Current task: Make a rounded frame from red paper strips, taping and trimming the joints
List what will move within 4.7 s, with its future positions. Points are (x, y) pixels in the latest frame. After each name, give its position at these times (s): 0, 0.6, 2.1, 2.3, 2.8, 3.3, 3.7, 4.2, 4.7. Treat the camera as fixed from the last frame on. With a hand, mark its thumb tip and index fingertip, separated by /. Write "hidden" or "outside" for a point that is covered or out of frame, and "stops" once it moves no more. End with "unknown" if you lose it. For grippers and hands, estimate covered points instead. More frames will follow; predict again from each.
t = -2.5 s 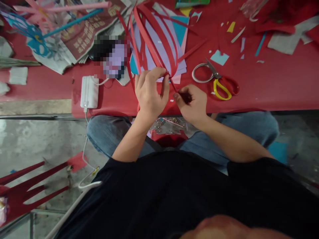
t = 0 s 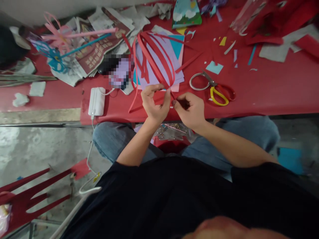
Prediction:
red paper strip frame: (157, 62) (160, 61) (165, 70) (164, 75) (162, 82) (159, 84) (157, 83) stops
white tape roll: (200, 82) (200, 82) (200, 82) (200, 82) (198, 80) (201, 65) (172, 91) (178, 94) (185, 95)
left hand: (169, 92)/(156, 88) (149, 89)/(147, 87) (165, 95)/(163, 91) (166, 96)/(165, 92) (162, 96)/(163, 95) (164, 98)/(164, 97) (175, 112)/(159, 82) (173, 107)/(168, 91) (174, 107)/(171, 102)
right hand: (171, 101)/(177, 105) (174, 98)/(177, 102) (172, 98)/(174, 102) (174, 97)/(175, 102) (189, 86)/(197, 87) (198, 69)/(199, 73) (180, 102)/(177, 100) (175, 109)/(173, 105) (177, 106)/(178, 106)

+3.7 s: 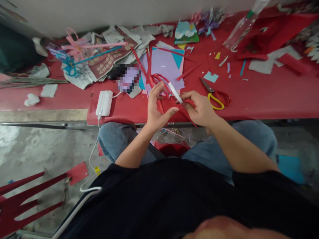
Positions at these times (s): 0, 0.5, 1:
white tape roll: (175, 93) (181, 96) (186, 97)
left hand: (178, 112)/(164, 86) (176, 108)/(172, 94) (176, 108)/(174, 103)
right hand: (182, 104)/(179, 102) (177, 109)/(176, 106) (179, 107)/(180, 108)

